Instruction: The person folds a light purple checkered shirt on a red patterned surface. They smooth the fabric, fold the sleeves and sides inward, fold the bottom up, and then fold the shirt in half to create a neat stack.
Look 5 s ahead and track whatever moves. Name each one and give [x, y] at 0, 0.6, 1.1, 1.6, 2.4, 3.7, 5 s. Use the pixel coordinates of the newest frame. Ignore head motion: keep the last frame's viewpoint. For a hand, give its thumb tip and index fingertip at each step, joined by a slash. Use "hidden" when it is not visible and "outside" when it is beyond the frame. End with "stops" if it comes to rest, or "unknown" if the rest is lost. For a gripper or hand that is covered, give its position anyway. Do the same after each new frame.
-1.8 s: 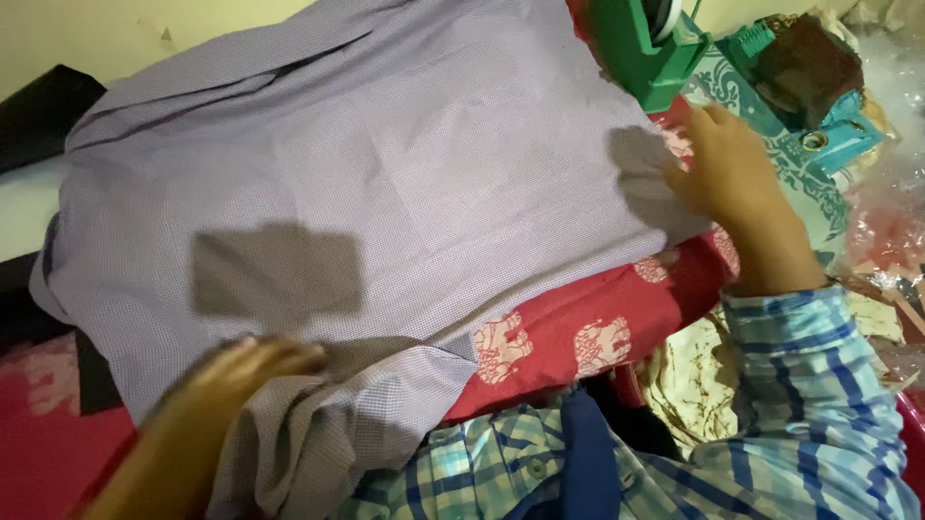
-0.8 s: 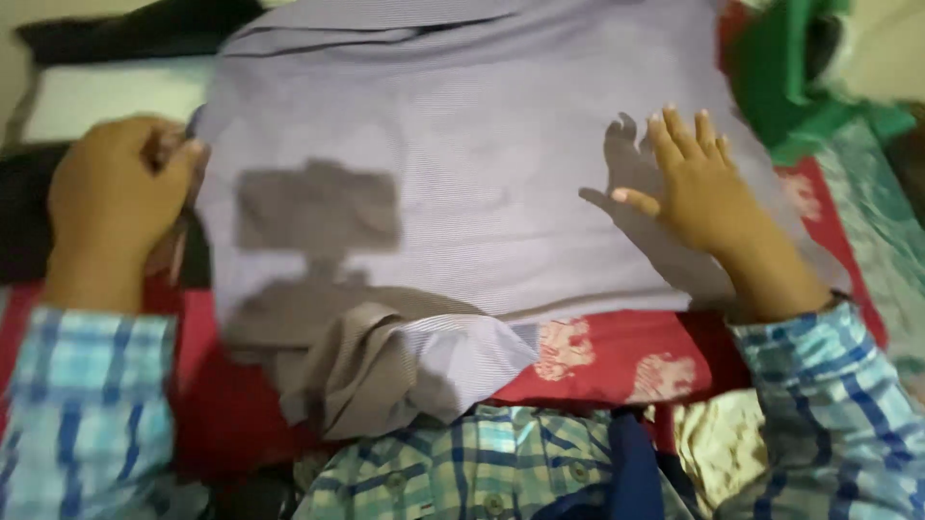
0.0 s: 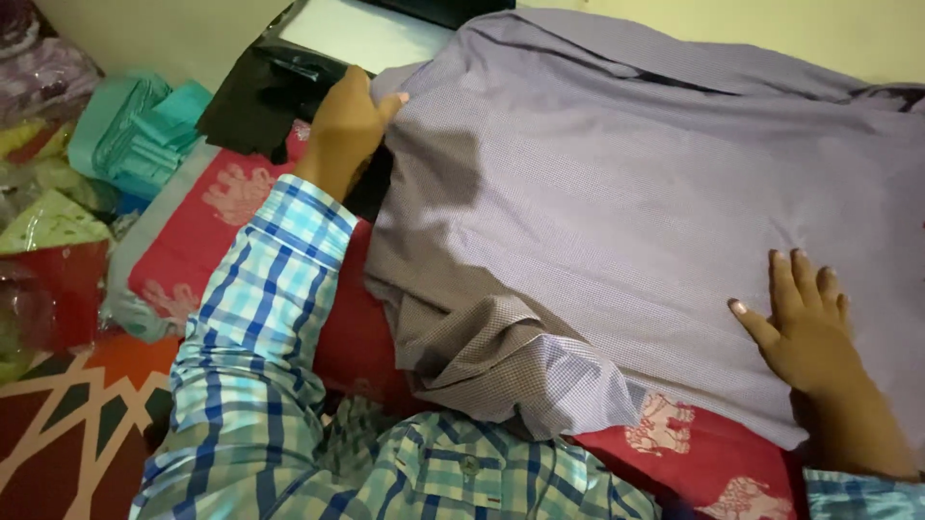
light purple checkered shirt: [636, 231] [627, 229] [621, 219] [642, 217] [636, 218] [648, 202] [615, 197]
left hand: [403, 97]/[368, 93] [418, 172]/[390, 150] [407, 187]/[393, 146] [519, 288]/[528, 214] [514, 271]/[534, 197] [552, 331]/[588, 325] [515, 246]/[539, 186]
right hand: [738, 310]/[779, 254] [736, 315]/[776, 257] [739, 310]/[776, 253] [613, 299]/[640, 229] [884, 350]/[923, 317] outside [862, 240]/[924, 216]

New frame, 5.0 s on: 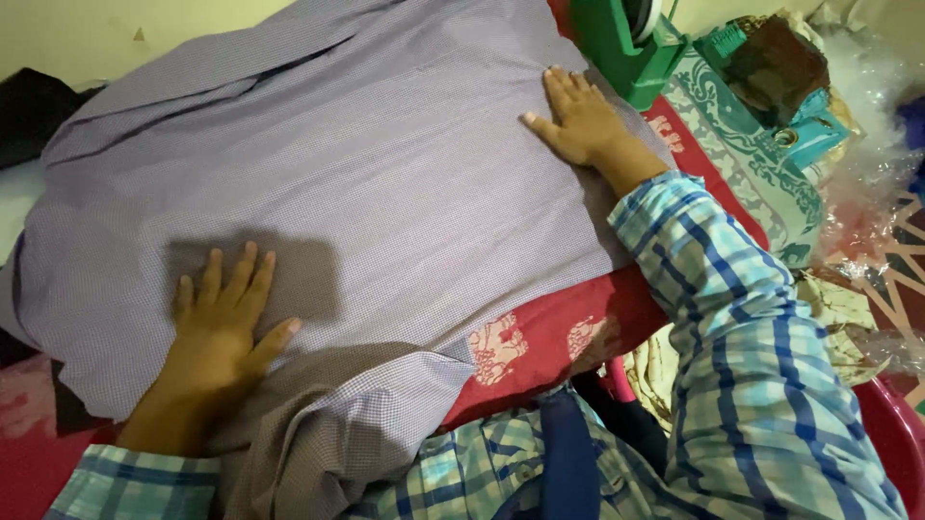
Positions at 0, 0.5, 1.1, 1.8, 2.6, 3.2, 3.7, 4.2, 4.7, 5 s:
light purple checkered shirt: [340, 217] [334, 214] [336, 219] [344, 225] [380, 230] [387, 226] [371, 242] [368, 238] [375, 222] [372, 233]
left hand: [293, 325]/[269, 257] [293, 327]/[271, 257] [297, 329]/[269, 261] [302, 334]/[274, 267] [240, 316]/[227, 278] [19, 237]/[13, 256] [122, 255]/[75, 195] [229, 294]/[158, 239] [230, 288]/[164, 235] [315, 342]/[261, 277]
right hand: [525, 117]/[548, 71] [581, 74]/[589, 56] [511, 139]/[514, 78] [472, 117]/[502, 79] [333, 208]/[339, 141] [331, 215]/[334, 146] [330, 215]/[334, 148] [336, 208]/[340, 147] [463, 122]/[490, 84] [400, 286]/[386, 207]

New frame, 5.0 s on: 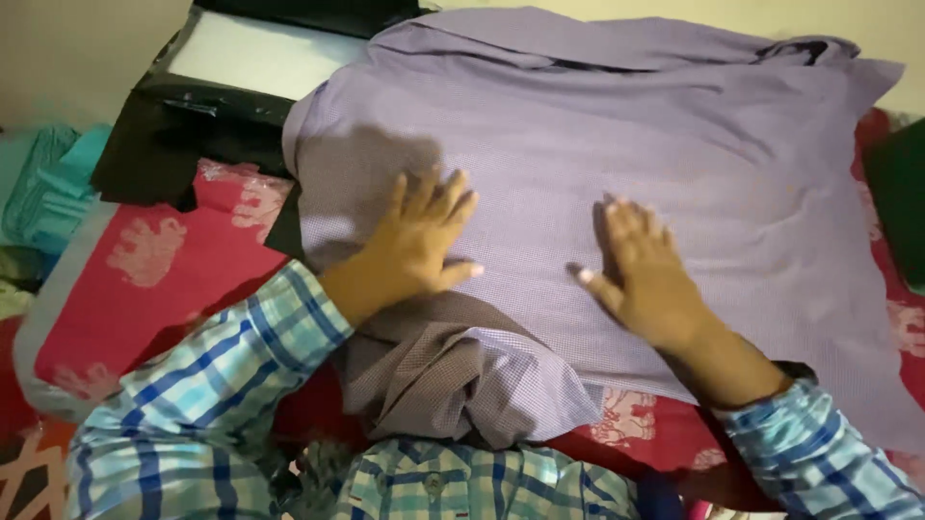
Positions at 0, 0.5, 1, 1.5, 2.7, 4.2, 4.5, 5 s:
light purple checkered shirt: [585, 217] [578, 220] [572, 214] [584, 226] [587, 183] [576, 131] [599, 135] [584, 120]
left hand: [478, 275]/[473, 197] [431, 266]/[428, 196] [370, 247]/[386, 213] [313, 286]/[342, 261] [348, 132]/[344, 140] [362, 136]/[331, 165] [365, 132]/[335, 155] [358, 137]/[341, 149]
right hand: [579, 276]/[610, 202] [752, 307]/[786, 252] [795, 299]/[837, 249] [742, 420]/[731, 385] [795, 217]/[793, 210] [631, 43]/[655, 12] [707, 155]/[732, 115] [868, 206]/[882, 199]

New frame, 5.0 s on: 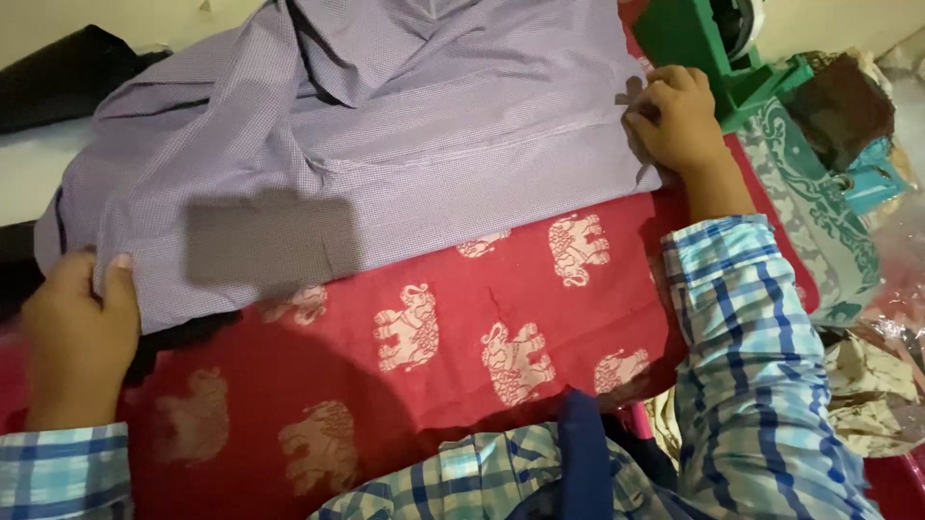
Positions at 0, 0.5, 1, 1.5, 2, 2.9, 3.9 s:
light purple checkered shirt: [354, 144] [359, 150] [377, 152] [379, 150] [366, 147] [365, 149] [378, 165]
left hand: [121, 263]/[110, 283] [123, 271]/[110, 300] [124, 272]/[111, 304] [140, 284]/[122, 330] [124, 254]/[113, 267] [342, 283]/[320, 220] [284, 331]/[271, 265]
right hand: [628, 115]/[634, 105] [682, 122]/[702, 129] [694, 173]/[704, 176] [701, 163]/[709, 146] [614, 107]/[611, 104] [509, 201]/[498, 143] [467, 232]/[462, 159]

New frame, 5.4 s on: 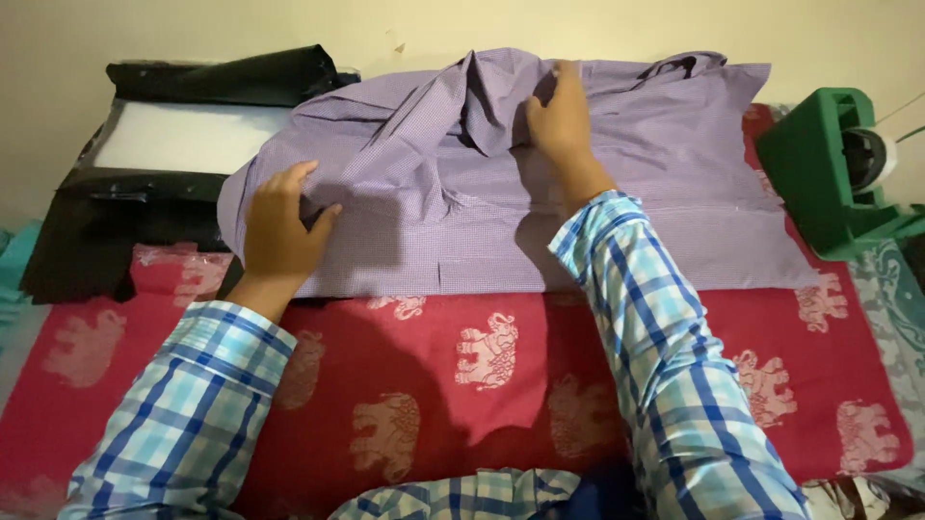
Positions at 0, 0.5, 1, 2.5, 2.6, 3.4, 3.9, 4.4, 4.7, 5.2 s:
light purple checkered shirt: [506, 181] [508, 189] [504, 187] [501, 186] [502, 188] [512, 178] [534, 199] [513, 202] [521, 199] [527, 192]
left hand: [336, 207]/[314, 163] [334, 211]/[323, 168] [322, 219]/[325, 211] [384, 238]/[375, 236] [395, 238]/[397, 221] [452, 266]/[438, 191] [376, 251]/[357, 188] [292, 201]/[314, 178] [301, 299]/[324, 271] [305, 270]/[320, 262]
right hand: [536, 99]/[550, 69] [651, 93]/[663, 84] [674, 204]/[662, 167] [755, 209]/[781, 168] [716, 206]/[749, 160] [640, 236]/[686, 180] [651, 250]/[679, 198] [679, 245]/[710, 189] [724, 314]/[705, 257] [768, 289]/[733, 248]

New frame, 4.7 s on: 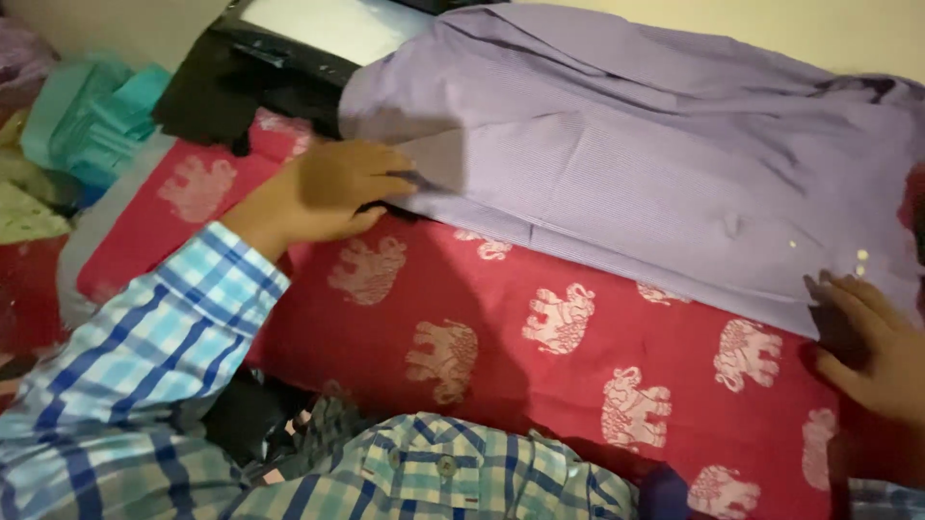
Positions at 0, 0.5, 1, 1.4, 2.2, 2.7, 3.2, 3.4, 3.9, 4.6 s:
light purple checkered shirt: [636, 166] [642, 160] [629, 167] [610, 220] [602, 233] [594, 233] [595, 237] [609, 235] [602, 234] [613, 236]
left hand: [380, 212]/[409, 190] [391, 184]/[406, 180] [341, 199]/[357, 195] [336, 262]/[334, 270] [492, 77]/[483, 36] [491, 4]/[480, 22] outside/[449, 16] [492, 28]/outside [438, 30]/[438, 4] [446, 33]/outside
right hand: [815, 350]/[819, 284] [877, 338]/[853, 283] outside/[895, 331] outside/[910, 444] [889, 165]/[896, 169] [886, 136]/[891, 156] outside outside outside outside

